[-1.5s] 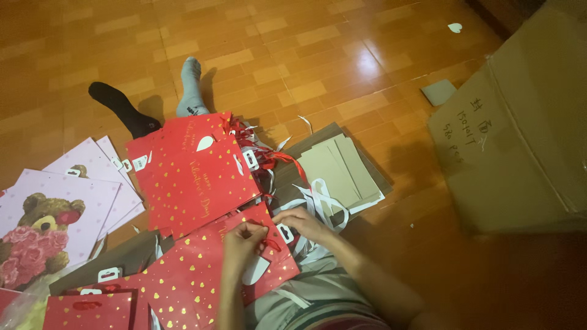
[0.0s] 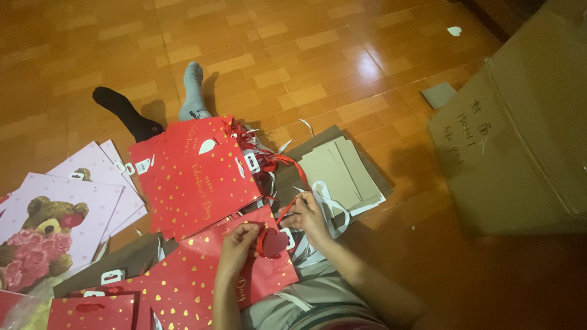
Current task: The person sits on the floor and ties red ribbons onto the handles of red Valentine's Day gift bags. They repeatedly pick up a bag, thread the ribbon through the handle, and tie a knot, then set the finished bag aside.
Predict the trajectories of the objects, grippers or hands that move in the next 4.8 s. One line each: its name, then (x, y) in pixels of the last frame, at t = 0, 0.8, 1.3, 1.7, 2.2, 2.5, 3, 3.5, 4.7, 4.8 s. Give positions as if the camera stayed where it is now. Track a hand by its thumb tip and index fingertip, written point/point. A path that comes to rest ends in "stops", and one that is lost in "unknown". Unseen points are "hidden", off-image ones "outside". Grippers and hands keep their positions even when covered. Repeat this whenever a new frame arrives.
red Valentine's gift bag with gold hearts: (234, 262) (234, 262) (231, 266) (222, 257) (212, 254) (219, 251) stops
red ribbon: (276, 225) (262, 249) (260, 256) (265, 258) (281, 210) (281, 214) (281, 219) (280, 224) (281, 229) (281, 229)
heart-shaped gift tag: (273, 243) (274, 246) (273, 257) hidden hidden hidden hidden hidden hidden hidden
left hand: (255, 226)/(262, 228) (260, 233)/(265, 232) (260, 240)/(265, 241) (219, 246)/(214, 239) (191, 293)/(195, 296) (264, 243)/(254, 227) (270, 238)/(251, 212) (263, 232)/(255, 218) (259, 234)/(256, 225) (259, 234)/(256, 225)
right hand: (300, 199)/(296, 201) (275, 230)/(280, 221) (268, 240)/(278, 244) (274, 239)/(287, 246) (278, 232)/(267, 224) (277, 236)/(264, 223) (278, 233)/(269, 209) (300, 247)/(292, 214) (308, 211)/(309, 211) (305, 208)/(306, 205)

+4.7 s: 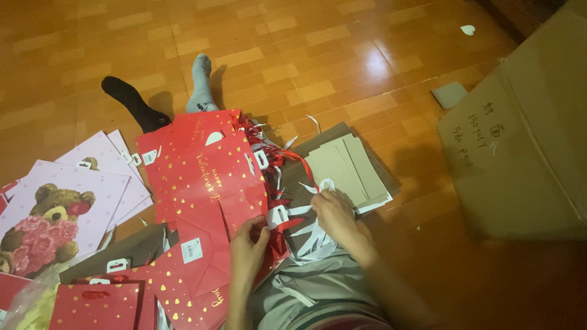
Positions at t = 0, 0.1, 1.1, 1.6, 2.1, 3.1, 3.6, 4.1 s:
white ribbon: (314, 192) (312, 191) (270, 228) (261, 226) (279, 212) (285, 220) (290, 204) (276, 215)
left hand: (265, 228)/(263, 219) (266, 228)/(263, 219) (258, 227)/(267, 223) (215, 228)/(221, 224) (267, 226)/(272, 223) (288, 230)/(274, 218) (278, 236)/(262, 214) (263, 232)/(258, 236)
right hand: (315, 206)/(316, 206) (312, 203)/(313, 200) (282, 237)/(284, 234) (296, 223)/(300, 222) (292, 213)/(289, 203) (296, 211)/(293, 210) (305, 200)/(300, 198) (277, 226)/(275, 224)

